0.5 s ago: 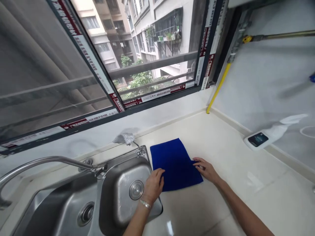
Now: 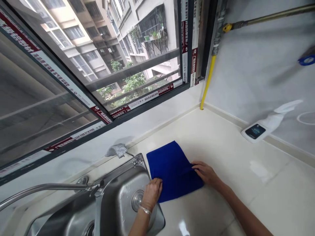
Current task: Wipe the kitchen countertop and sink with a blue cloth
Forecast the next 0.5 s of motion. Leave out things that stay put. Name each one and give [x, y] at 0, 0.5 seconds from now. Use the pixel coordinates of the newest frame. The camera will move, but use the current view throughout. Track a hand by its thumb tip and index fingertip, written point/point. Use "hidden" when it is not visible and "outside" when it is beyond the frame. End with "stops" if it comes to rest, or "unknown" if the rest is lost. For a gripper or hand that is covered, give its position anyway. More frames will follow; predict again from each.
left hand: [159, 183]/[162, 182] [143, 163]/[144, 162]
right hand: [196, 168]/[192, 168] [178, 144]/[174, 142]

